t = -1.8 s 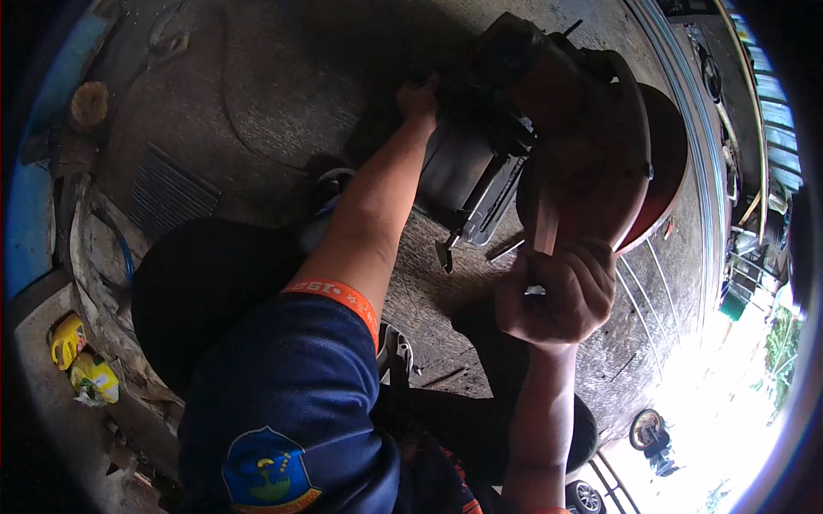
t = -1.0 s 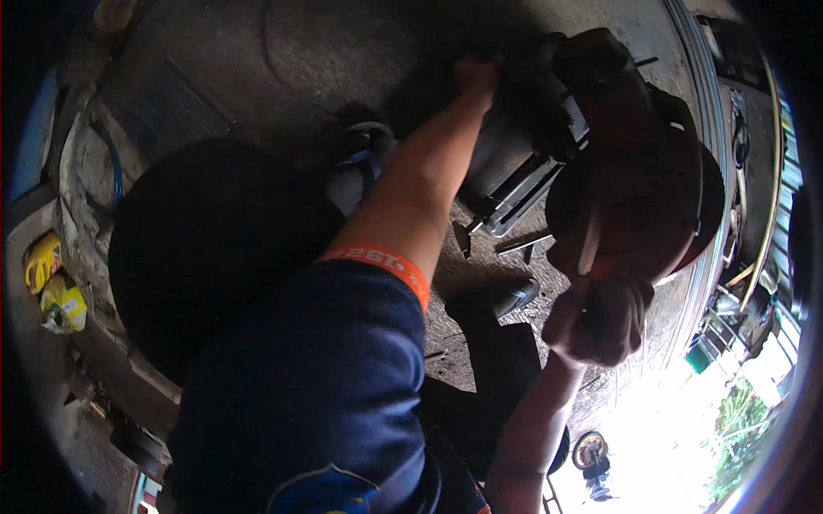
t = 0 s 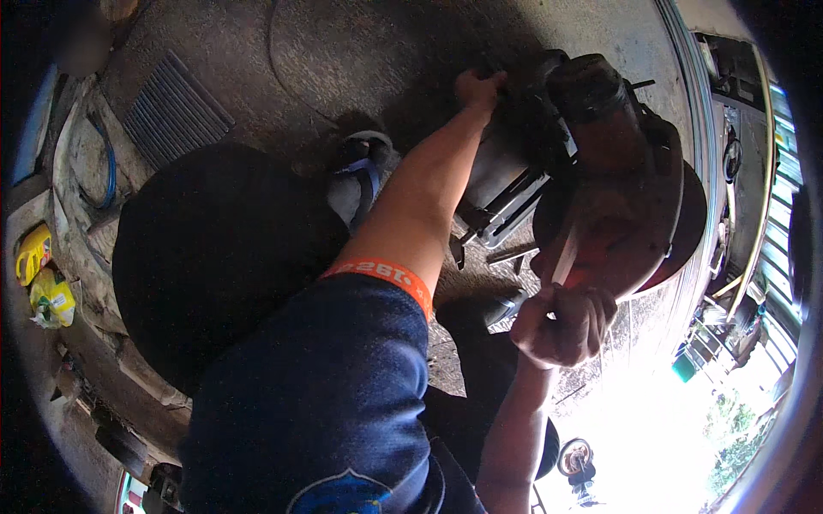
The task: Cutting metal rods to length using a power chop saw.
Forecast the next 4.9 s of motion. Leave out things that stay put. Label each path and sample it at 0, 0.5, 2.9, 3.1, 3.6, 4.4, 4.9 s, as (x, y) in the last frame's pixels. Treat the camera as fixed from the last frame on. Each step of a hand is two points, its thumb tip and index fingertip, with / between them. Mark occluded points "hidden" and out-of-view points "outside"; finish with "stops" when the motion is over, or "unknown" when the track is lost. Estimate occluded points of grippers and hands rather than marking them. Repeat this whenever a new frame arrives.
red chop saw head: (615, 180) (621, 194) (627, 201) (629, 199) (626, 202) (628, 198) (678, 217)
vise screw crank handle: (458, 249) (458, 249) (458, 249) (467, 258) (497, 324) (496, 322) (500, 310)
short metal rod: hidden (445, 64) (421, 57) stops
left hand: (500, 76)/(490, 69) (435, 87)/(431, 59) (453, 308)/(457, 304) (433, 217)/(434, 217) (430, 316)/(429, 313) (445, 224)/(451, 217) (445, 209)/(450, 220)
right hand: (555, 292)/(554, 294) (550, 290)/(549, 296) (544, 267)/(552, 284) (546, 266)/(550, 287) (547, 266)/(552, 286) (538, 265)/(554, 277) (669, 352)/(667, 340)

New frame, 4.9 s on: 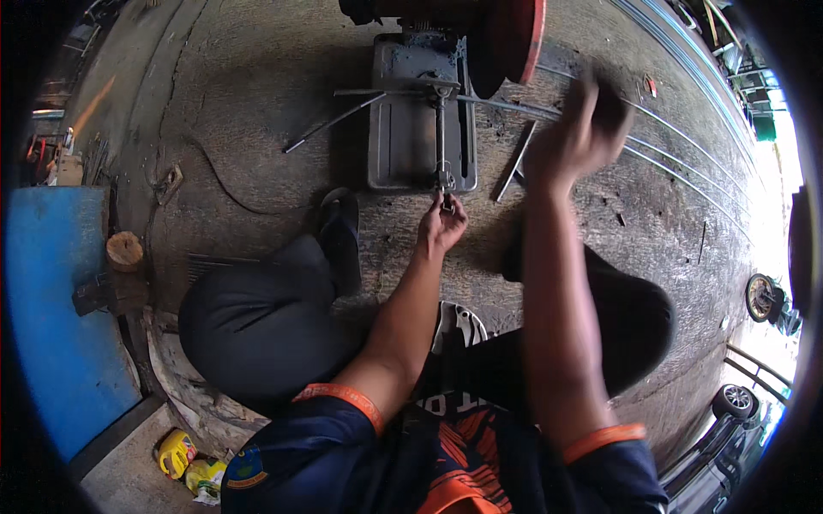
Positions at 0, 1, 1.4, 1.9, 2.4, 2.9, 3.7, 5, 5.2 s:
vise screw crank handle: (446, 200) (455, 185) (456, 183) (461, 193) (450, 198) (445, 197) (445, 202) (450, 197) (450, 197)
short metal rod: (334, 121) (334, 121) (341, 117) (399, 232) (441, 232) stops
left hand: (436, 192)/(445, 195) (379, 164)/(375, 163) (346, 123)/(341, 113) (392, 240)/(408, 236) (431, 193)/(440, 195) (404, 190)/(425, 189) (417, 199)/(424, 191) (414, 126)/(403, 128) outside
right hand: (592, 76)/(586, 73) (460, 209)/(455, 207) (455, 209)/(450, 208) (467, 192)/(454, 192) (448, 204)/(444, 197) (473, 188)/(466, 194) (488, 175)/(487, 183) (478, 178)/(479, 189) (525, 146)/(522, 151)

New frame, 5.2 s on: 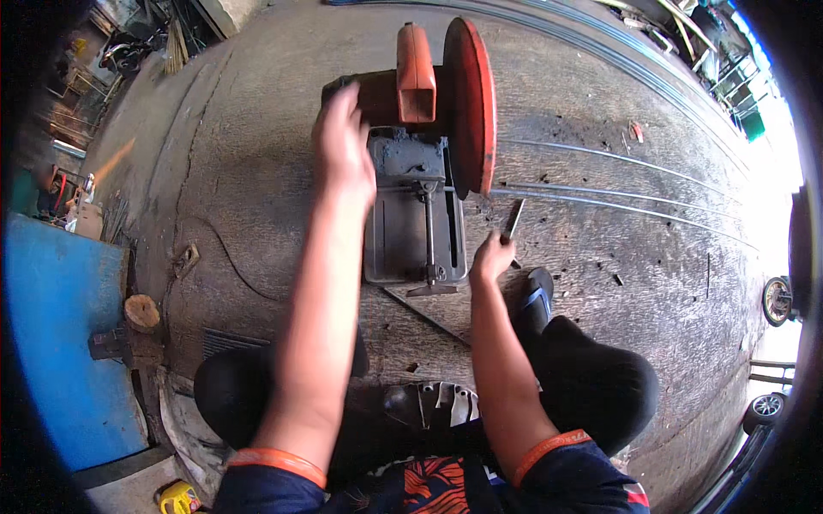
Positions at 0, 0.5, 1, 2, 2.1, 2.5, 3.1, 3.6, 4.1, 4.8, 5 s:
red chop saw head: (431, 93) (435, 91) (425, 103) (421, 144) (420, 147) (421, 151) (422, 156) stops
left hand: (347, 87)/(349, 85) (458, 44)/(440, 45) (434, 67)/(425, 67) (428, 145)/(420, 142) (429, 153)/(419, 148) (430, 166)/(417, 161) (432, 177)/(409, 166) (433, 183)/(409, 173) stops
right hand: (495, 230)/(494, 235) (469, 60)/(477, 34) (460, 74)/(467, 27) (466, 144)/(481, 105) (465, 148)/(481, 108) (465, 166)/(482, 120) (462, 176)/(481, 134) (464, 185)/(483, 143) stops

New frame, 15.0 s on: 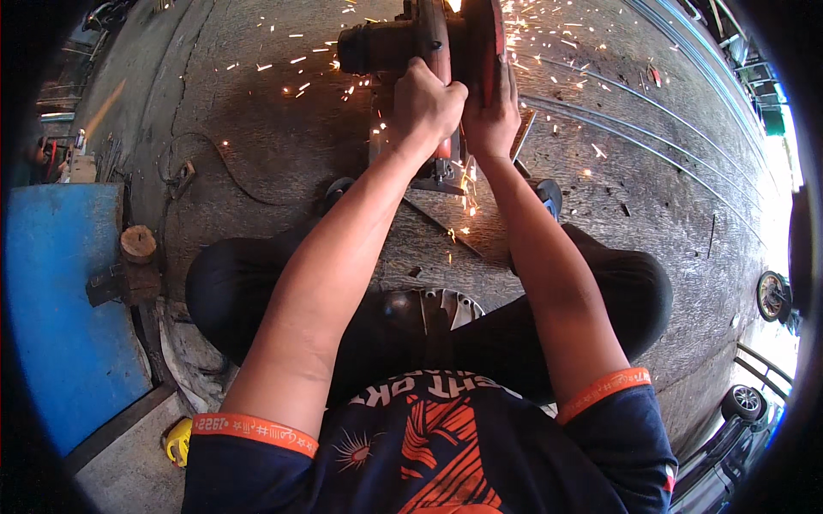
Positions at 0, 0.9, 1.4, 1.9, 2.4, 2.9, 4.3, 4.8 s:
red chop saw head: (441, 54) (441, 54) (443, 55) (442, 58) (443, 63) (438, 24) (455, 27) (448, 26)
left hand: (451, 85)/(427, 78) (455, 87)/(430, 81) (456, 87)/(431, 81) (456, 90)/(431, 84) (454, 98)/(430, 89) outside outside outside
right hand: (478, 86)/(503, 55) (475, 88)/(503, 57) (471, 88)/(504, 59) (476, 91)/(501, 61) (479, 97)/(503, 69) (545, 129)/(537, 129) (446, 185)/(443, 186) (423, 192)/(448, 195)

